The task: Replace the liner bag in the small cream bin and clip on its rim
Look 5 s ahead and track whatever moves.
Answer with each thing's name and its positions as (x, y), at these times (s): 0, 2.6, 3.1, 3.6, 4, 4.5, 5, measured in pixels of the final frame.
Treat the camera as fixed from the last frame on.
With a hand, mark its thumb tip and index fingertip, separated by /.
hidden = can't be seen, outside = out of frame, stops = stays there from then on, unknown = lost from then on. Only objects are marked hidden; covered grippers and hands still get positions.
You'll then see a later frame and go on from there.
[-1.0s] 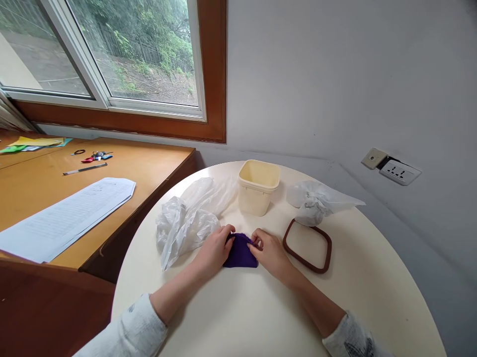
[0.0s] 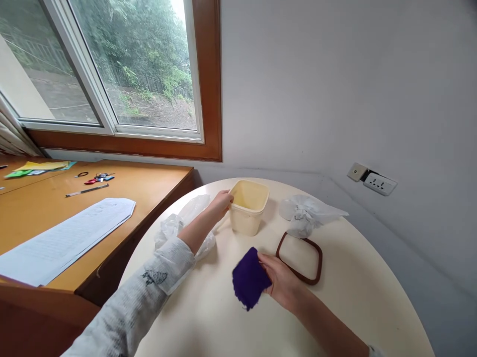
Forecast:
purple cleaning cloth: (250, 279) hidden (257, 306) (259, 291) (270, 278) (254, 282) (259, 254)
small cream plastic bin: (248, 207) (284, 296) (274, 290) (279, 266) (282, 257) (271, 260) (275, 269)
left hand: (237, 198)/(240, 195) (255, 310)/(245, 317) (247, 306)/(243, 307) (260, 293)/(261, 267) (263, 284)/(265, 243) (263, 289)/(251, 250) (264, 291)/(265, 267)

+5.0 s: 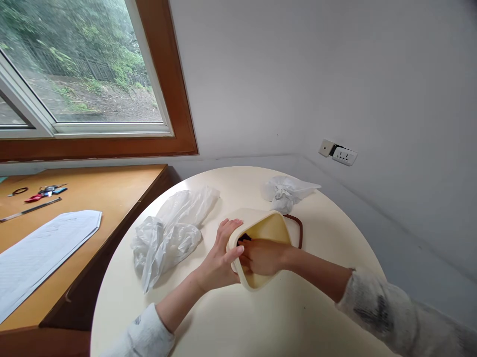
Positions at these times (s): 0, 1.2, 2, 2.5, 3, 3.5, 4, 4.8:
purple cleaning cloth: (244, 239) (240, 244) (246, 232) (249, 253) (255, 242) (242, 253) (247, 244) (265, 239)
small cream plastic bin: (259, 249) (250, 222) (257, 235) (252, 228) (257, 220) (257, 231) (259, 235) (244, 231)
left hand: (252, 271)/(247, 249) (251, 253)/(224, 219) (254, 265)/(245, 230) (241, 259)/(229, 206) (244, 252)/(227, 205) (249, 249)/(236, 223) (253, 254)/(240, 227) (234, 260)/(215, 202)
right hand: (242, 261)/(241, 266) (250, 256)/(240, 246) (245, 251)/(245, 252) (264, 264)/(257, 266) (259, 250)/(258, 251) (243, 255)/(254, 266) (259, 249)/(269, 261) (281, 241)/(262, 228)

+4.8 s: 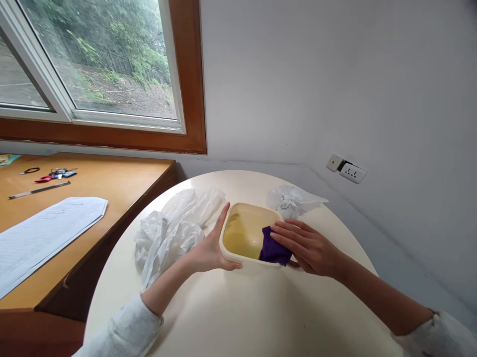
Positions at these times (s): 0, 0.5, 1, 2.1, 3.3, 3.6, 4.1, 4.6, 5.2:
purple cleaning cloth: (274, 248) (271, 237) (234, 248) (240, 248) (247, 229) (246, 225) (288, 233) (270, 259) (256, 264)
small cream plastic bin: (252, 237) (247, 238) hidden (236, 227) (237, 256) (239, 253) (238, 217) (240, 209) (242, 204)
brown square bin rim: (294, 263) (294, 263) (294, 263) (294, 263) (294, 263) (294, 263) (294, 263) (294, 263) (283, 258)
left hand: (239, 266)/(225, 204) (230, 256)/(236, 213) unknown
right hand: (289, 252)/(272, 237) (284, 240)/(268, 224) (248, 256)/(231, 241) (259, 261)/(239, 251) (265, 219)/(234, 221) (261, 211)/(243, 217) (297, 225)/(302, 231) (285, 266)/(270, 251) (262, 269)/(262, 272)

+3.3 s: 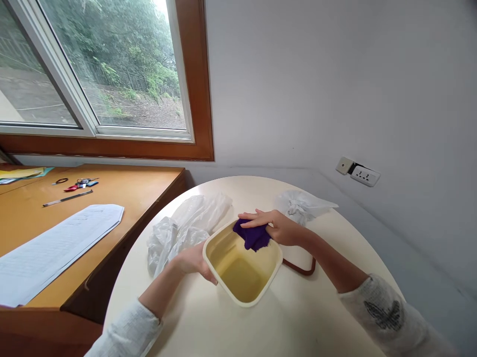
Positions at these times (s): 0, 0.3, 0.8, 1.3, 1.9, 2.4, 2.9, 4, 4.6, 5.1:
purple cleaning cloth: (253, 235) (252, 231) (296, 239) (278, 265) (264, 271) (245, 296) (250, 338) (238, 315) (253, 321) (274, 286)
small cream plastic bin: (243, 262) (245, 259) (244, 223) (246, 215) (248, 209) stops
brown square bin rim: (297, 254) (297, 254) (297, 254) (297, 254) (286, 263) (274, 281) (245, 303) (243, 279) (215, 314) (230, 310)
left hand: (219, 283)/(241, 244) (222, 281)/(240, 253) (244, 233)/(234, 203) (244, 226)/(229, 202) (241, 257)/(241, 249) (252, 264)/(249, 268) (233, 260)/(237, 268) (225, 259)/(231, 252) (224, 266)/(232, 271) (236, 261)/(238, 274)
right hand: (271, 225)/(240, 227) (266, 217)/(249, 222) (304, 231)/(310, 238) (293, 274)/(278, 257) (269, 276)/(269, 279) (255, 306)/(250, 296) (263, 324)/(263, 328) (247, 311)/(243, 305) (265, 310)/(252, 308) (268, 273)/(269, 287)

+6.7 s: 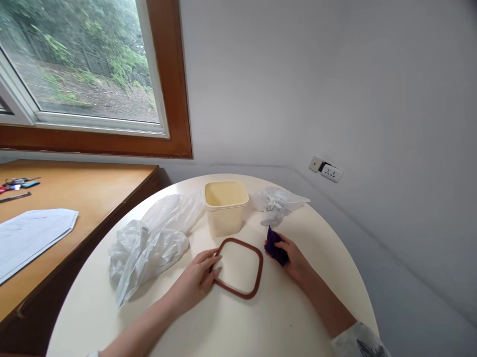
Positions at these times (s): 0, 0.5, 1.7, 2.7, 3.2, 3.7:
purple cleaning cloth: (276, 248) (266, 254) (278, 253) (282, 257) stops
brown square bin rim: (238, 268) (251, 281) (275, 261) stops
large white plastic liner bag: (154, 244) (154, 244) (154, 244) (152, 246) (166, 262) (178, 265)
left hand: (216, 269)/(224, 258) (224, 290)/(237, 271) (209, 257)/(213, 261) (147, 265)/(147, 240) (172, 258)/(164, 275) (161, 239)/(175, 233)
right hand: (274, 243)/(269, 234) (266, 259)/(259, 246) (281, 245)/(277, 233) (237, 267)/(231, 267) (170, 287)/(179, 244) (199, 264)/(188, 251)

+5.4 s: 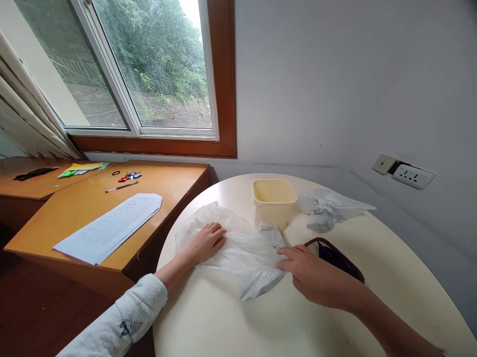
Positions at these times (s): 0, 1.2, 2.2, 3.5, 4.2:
large white plastic liner bag: (234, 251) (237, 269) (329, 163) (291, 179) (294, 182)
left hand: (225, 238)/(228, 235) (241, 274)/(257, 246) (255, 162)/(255, 162) (273, 174)/(269, 176) (266, 166)/(256, 169)
right hand: (298, 274)/(280, 278) (267, 275)/(242, 259) (376, 163)/(369, 153) (291, 167)/(284, 159) (320, 165)/(316, 166)

